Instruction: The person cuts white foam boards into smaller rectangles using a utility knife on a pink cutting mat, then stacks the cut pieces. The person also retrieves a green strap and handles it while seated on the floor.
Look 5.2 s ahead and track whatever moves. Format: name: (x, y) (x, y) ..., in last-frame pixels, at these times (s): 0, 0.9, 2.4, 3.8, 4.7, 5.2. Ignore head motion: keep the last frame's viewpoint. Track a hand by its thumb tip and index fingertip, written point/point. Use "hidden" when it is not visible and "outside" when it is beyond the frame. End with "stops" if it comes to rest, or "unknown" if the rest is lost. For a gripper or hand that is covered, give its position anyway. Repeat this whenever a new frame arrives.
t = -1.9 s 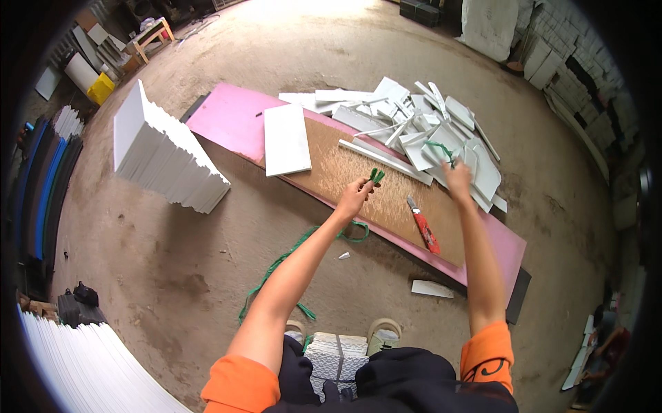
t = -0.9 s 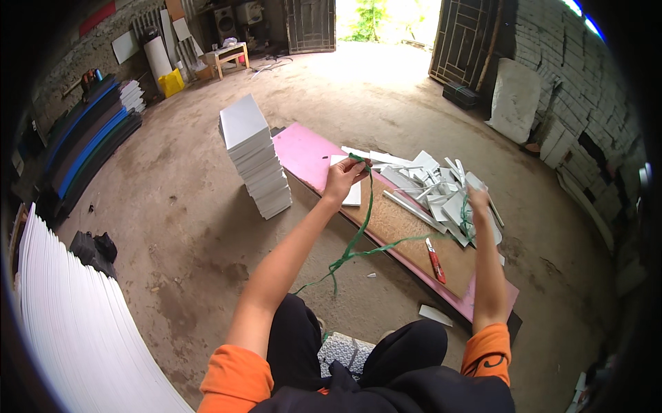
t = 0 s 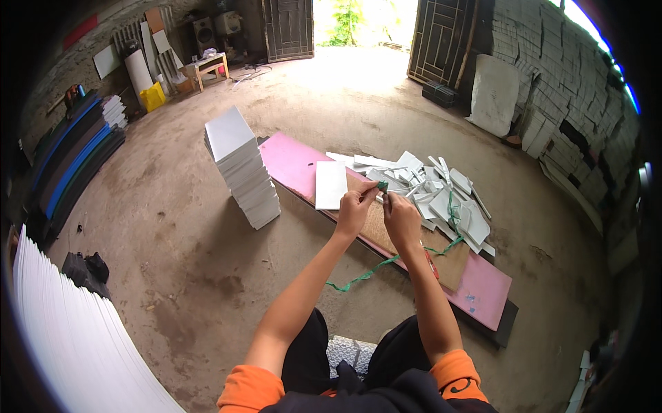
green plastic strap: (382, 188) (375, 198) (380, 201) (370, 199) (348, 224) (367, 193)
left hand: (377, 190)/(380, 186) (372, 198)/(370, 197) (376, 203)/(373, 198) (367, 198)/(366, 202) (338, 204)/(337, 197) (359, 195)/(358, 199)
right hand: (386, 199)/(389, 199) (381, 201)/(379, 191) (385, 205)/(382, 198) (374, 201)/(374, 193) (350, 225)/(353, 231) (414, 180)/(409, 185)

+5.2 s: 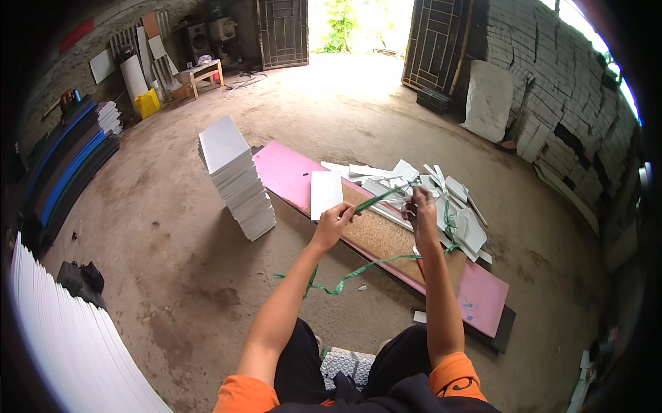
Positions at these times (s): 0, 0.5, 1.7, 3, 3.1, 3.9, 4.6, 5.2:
green plastic strap: (364, 205) (366, 231) (378, 213) (355, 229) (353, 223) (351, 222) (361, 226) (352, 238)
left hand: (356, 207)/(355, 212) (374, 215)/(372, 214) (377, 218)/(376, 218) (350, 206)/(347, 204) (342, 201)/(342, 202) (301, 223)/(289, 225) (266, 222)/(252, 230) (247, 224)/(246, 230)
right hand: (412, 192)/(406, 196) (382, 208)/(380, 205) (400, 201)/(400, 197) (399, 210)/(402, 218) (415, 195)/(412, 202) (419, 227)/(424, 228) (508, 208)/(514, 221) (500, 232)/(485, 241)

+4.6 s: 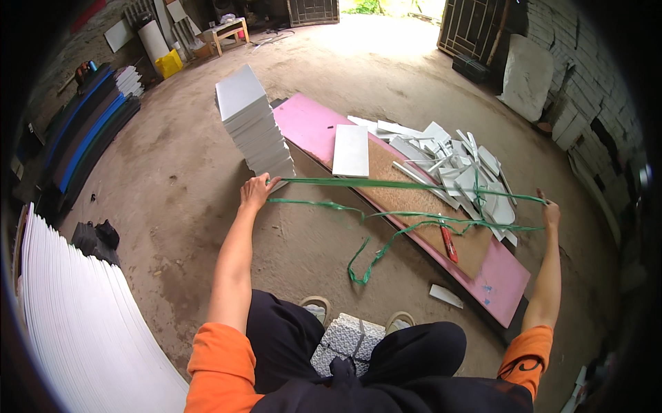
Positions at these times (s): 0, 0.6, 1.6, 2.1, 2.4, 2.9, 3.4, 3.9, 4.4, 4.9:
green plastic strap: (383, 184) (375, 195) (353, 205) (318, 221) (312, 223) (307, 234) (279, 225) (267, 247) (276, 245) (271, 239)
left hand: (281, 174)/(266, 181) (262, 176)/(261, 183) (241, 185)/(235, 196) (230, 244)/(227, 233) (307, 238)/(302, 227) (305, 246)/(300, 236) (251, 250)/(247, 253) (249, 256)/(248, 246) (253, 258)/(248, 259) (252, 261)/(247, 257)
right hand: (540, 190)/(544, 205) (528, 216)/(511, 221) (526, 194)/(534, 191) (423, 188)/(430, 196) (414, 186)/(417, 194) (406, 176)/(410, 183) (380, 180)/(386, 183) (320, 226)/(327, 223) (336, 228)/(340, 228) (351, 230)/(350, 212)

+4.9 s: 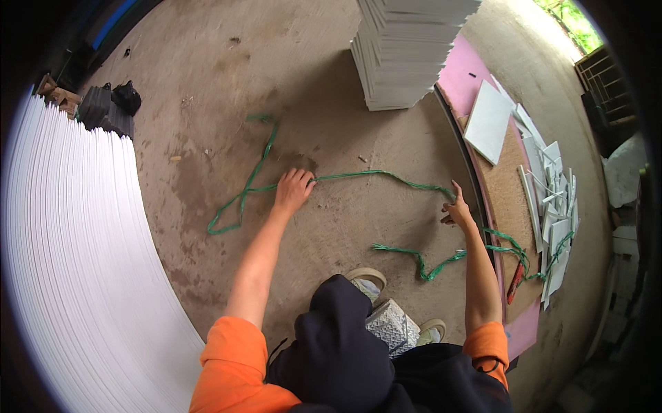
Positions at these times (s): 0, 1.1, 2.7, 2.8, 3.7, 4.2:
green plastic strap: (357, 173) (307, 207) (307, 207) (307, 207) (307, 207) (335, 178)
batch of white foam rectangles: hidden outside (490, 105) (480, 117) (396, 167) (422, 186)
left hand: (313, 184)/(309, 177) (380, 6)/outside (427, 142)/(413, 117) (421, 158)/(410, 131) (376, 195)/(364, 149) (333, 185)/(322, 169)
right hand: (445, 205)/(453, 184) outside/(468, 3) (494, 113)/(495, 93) (489, 126)/(494, 101) (394, 200)/(401, 175) (437, 194)/(446, 173)

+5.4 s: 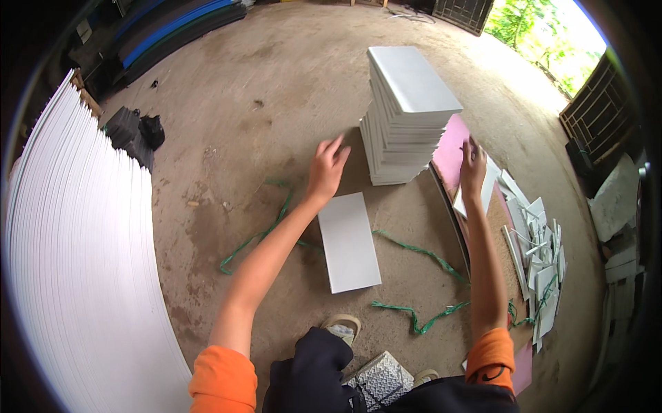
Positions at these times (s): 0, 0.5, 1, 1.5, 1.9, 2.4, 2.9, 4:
batch of white foam rectangles: (412, 81) (414, 75) (417, 78) (420, 86) (349, 203) (346, 238) (349, 235) (353, 240)
left hand: (350, 150)/(341, 137) (406, 109)/(391, 93) (394, 107)/(382, 99) (387, 96)/(378, 109) (337, 223)/(323, 204) (337, 258)/(319, 241) (338, 228)/(317, 214) (389, 126)/(386, 115)
right hand: (465, 142)/(469, 137) (445, 102)/(455, 99) (445, 104)/(453, 106) (453, 108)/(455, 108) (387, 248)/(395, 235) (374, 274)/(384, 264) (363, 228)/(370, 223) (443, 119)/(448, 117)

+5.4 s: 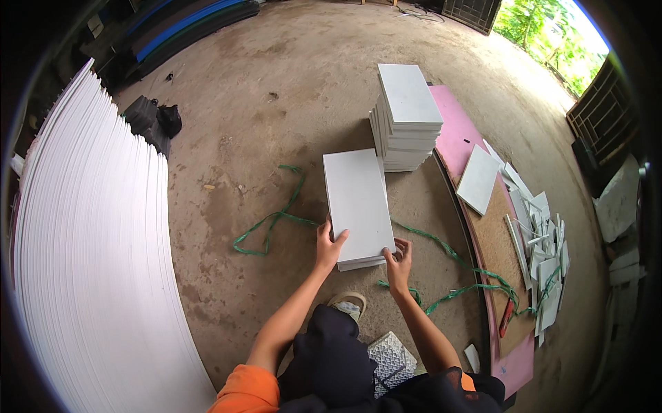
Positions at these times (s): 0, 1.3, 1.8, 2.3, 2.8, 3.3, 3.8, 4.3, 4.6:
batch of white foam rectangles: (358, 204) (360, 227) (360, 227) (360, 227) (360, 227) (360, 227) hidden hidden hidden
batch of white foam rectangles: (409, 94) (415, 94) (413, 94) (417, 108) (434, 144) (373, 183) (361, 201) stops
left hand: (348, 232)/(331, 216) (391, 125)/(389, 117) (386, 121)/(384, 111) (393, 126)/(388, 133) (398, 191)/(388, 167) (357, 205)/(341, 177) (351, 210)/(337, 198) (357, 217)/(331, 198) (353, 210)/(326, 186)
right hand: (385, 249)/(392, 243) (445, 123)/(448, 123) (440, 117)/(445, 118) (444, 129)/(443, 134) (436, 171)/(444, 154) (378, 215)/(390, 186) (378, 209)/(389, 200) (377, 215)/(393, 202) (373, 211)/(395, 192)

